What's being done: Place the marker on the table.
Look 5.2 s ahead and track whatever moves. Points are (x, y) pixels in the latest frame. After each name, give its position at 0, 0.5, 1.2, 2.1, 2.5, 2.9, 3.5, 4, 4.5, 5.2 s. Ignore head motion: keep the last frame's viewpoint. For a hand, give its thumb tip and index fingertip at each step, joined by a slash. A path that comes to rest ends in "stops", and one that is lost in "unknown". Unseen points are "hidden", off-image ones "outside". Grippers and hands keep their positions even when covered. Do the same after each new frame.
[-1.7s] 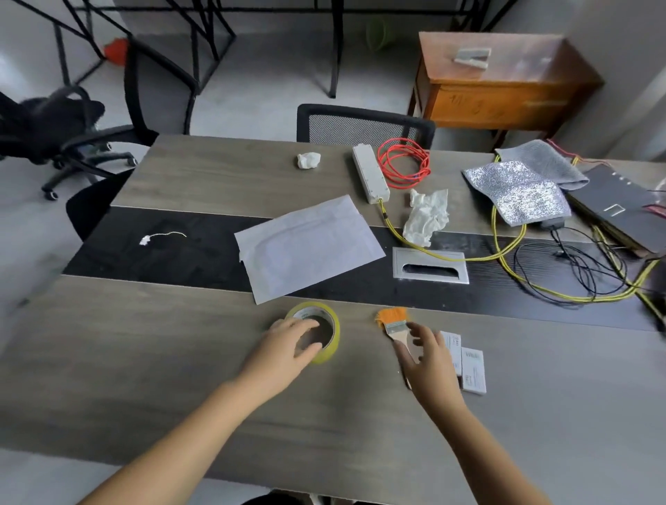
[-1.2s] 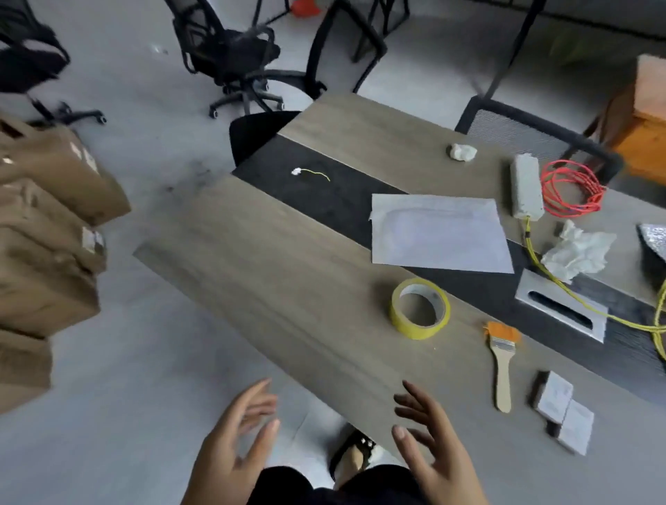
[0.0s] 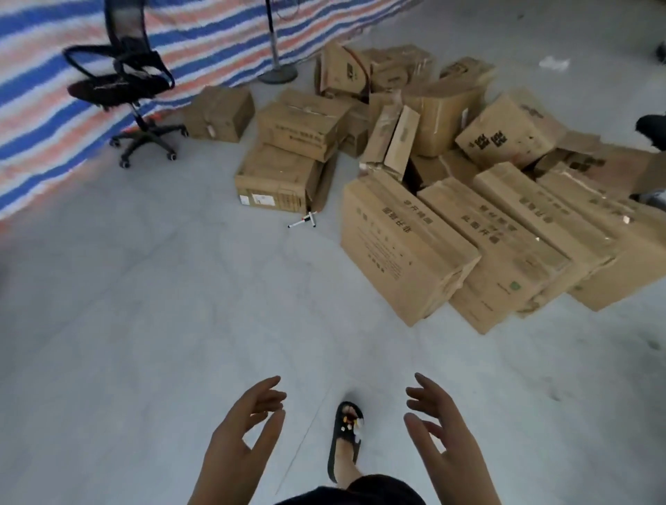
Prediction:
black-capped marker: (298, 223) (298, 223) (298, 223) (298, 223) (298, 229) (284, 222) (273, 200) (248, 90) (228, 74) (235, 102)
red and black marker pair: (311, 218) (311, 218) (311, 218) (311, 218) (312, 218) (309, 213) (311, 207) (294, 99) (282, 83) (240, 162)
left hand: (279, 415)/(289, 387) (255, 229)/(255, 203) (246, 126)/(249, 106) (296, 219)/(297, 215) (290, 226)/(294, 226) (277, 221)/(278, 222) (269, 200)/(266, 203) (241, 93)/(242, 95) (220, 80)/(221, 75) (226, 112)/(223, 97)
right hand: (404, 422)/(413, 382) (337, 224)/(331, 195) (308, 121)/(308, 107) (310, 216)/(315, 216) (312, 222)/(314, 220) (306, 212)/(308, 216) (308, 210)/(307, 213) (292, 104)/(290, 105) (274, 95)/(270, 87) (225, 167)/(228, 158)

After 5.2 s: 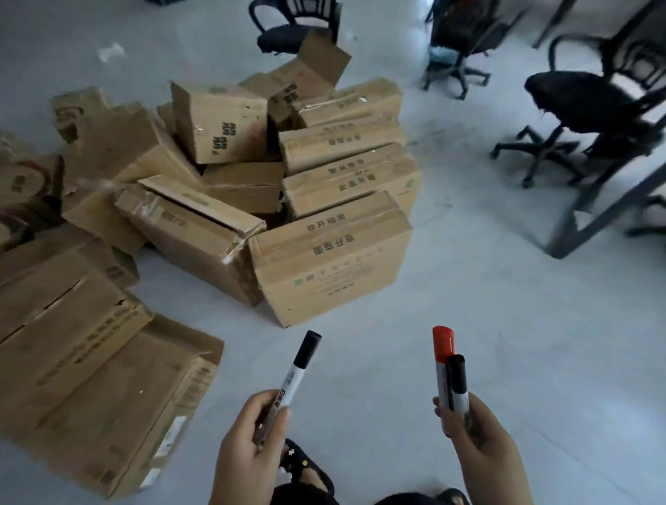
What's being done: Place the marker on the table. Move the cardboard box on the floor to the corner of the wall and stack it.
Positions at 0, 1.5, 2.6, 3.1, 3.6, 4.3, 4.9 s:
black-capped marker: (292, 381) outside outside outside outside outside hidden
red and black marker pair: (452, 378) outside outside outside outside outside hidden
left hand: (290, 412)/(296, 403) outside outside outside outside outside outside
right hand: (438, 417)/(434, 404) outside outside outside outside outside outside

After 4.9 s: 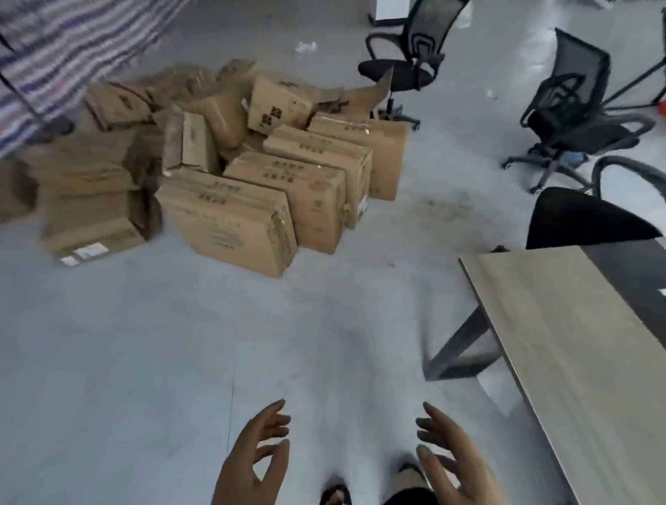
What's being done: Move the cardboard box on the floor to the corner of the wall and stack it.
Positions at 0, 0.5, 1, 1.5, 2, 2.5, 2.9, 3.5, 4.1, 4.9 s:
long taped cardboard box: (227, 222) (227, 222) (227, 222) (227, 222) (227, 222) (226, 217) (219, 201) (207, 200) (184, 273) outside
left hand: (286, 438)/(298, 408) (275, 288)/(276, 259) (272, 208)/(267, 180) (231, 148)/(225, 123) (249, 195)/(242, 203) (253, 214)/(249, 215) (220, 176)/(219, 182) (223, 157)/(222, 164) (228, 221)/(226, 223) outside
right hand: (415, 464)/(414, 413) (371, 276)/(362, 242) (333, 186)/(323, 169) (289, 130)/(283, 120) (273, 169)/(273, 172) (268, 190)/(267, 191) (233, 142)/(234, 153) (224, 124)/(220, 131) (188, 174)/(180, 172) outside

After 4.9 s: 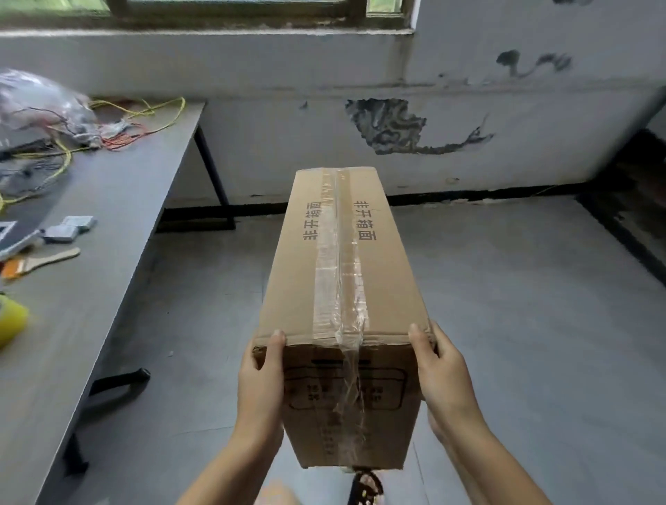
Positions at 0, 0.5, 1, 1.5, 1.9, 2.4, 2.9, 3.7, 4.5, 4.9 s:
long taped cardboard box: (343, 302) (267, 216) (251, 180) (250, 191) (252, 201) (248, 190) (248, 190) (248, 190) hidden hidden
left hand: (278, 330)/(287, 330) (214, 211)/(219, 215) (214, 173)/(214, 179) (226, 209)/(222, 208) (232, 233)/(225, 240) (228, 220)/(215, 226) (232, 137)/(232, 125) (249, 161)/(265, 149) (306, 380)/(329, 401) outside
right hand: (414, 323)/(406, 307) (301, 200)/(302, 197) (276, 169)/(277, 168) (273, 203)/(278, 199) (273, 230)/(278, 226) (267, 208)/(277, 203) (276, 147)/(278, 132) (280, 212)/(297, 183) (221, 493)/outside outside

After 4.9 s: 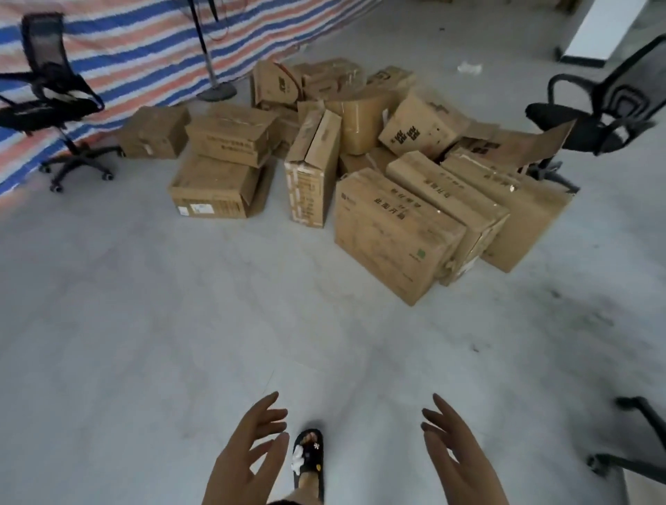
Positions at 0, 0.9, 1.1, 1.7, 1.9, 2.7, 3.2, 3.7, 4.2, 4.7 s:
long cardboard box with handwriting: (398, 234) (398, 234) (398, 234) (398, 234) (385, 229) (390, 206) (367, 178) (263, 213) (151, 393) outside
left hand: (287, 436)/(290, 407) (431, 197)/(435, 178) (431, 182)/(435, 169) (426, 206)/(417, 206) (428, 233)/(414, 243) (410, 195)/(400, 195) (410, 163)/(397, 161) (346, 205)/(321, 205) (277, 375)/(249, 395) outside
right hand: (418, 437)/(424, 402) (509, 224)/(512, 205) (499, 200)/(501, 184) (462, 197)/(460, 198) (449, 210)/(448, 207) (440, 182)/(436, 177) (442, 141)/(433, 138) (366, 161)/(352, 144) (258, 277)/(225, 270) outside

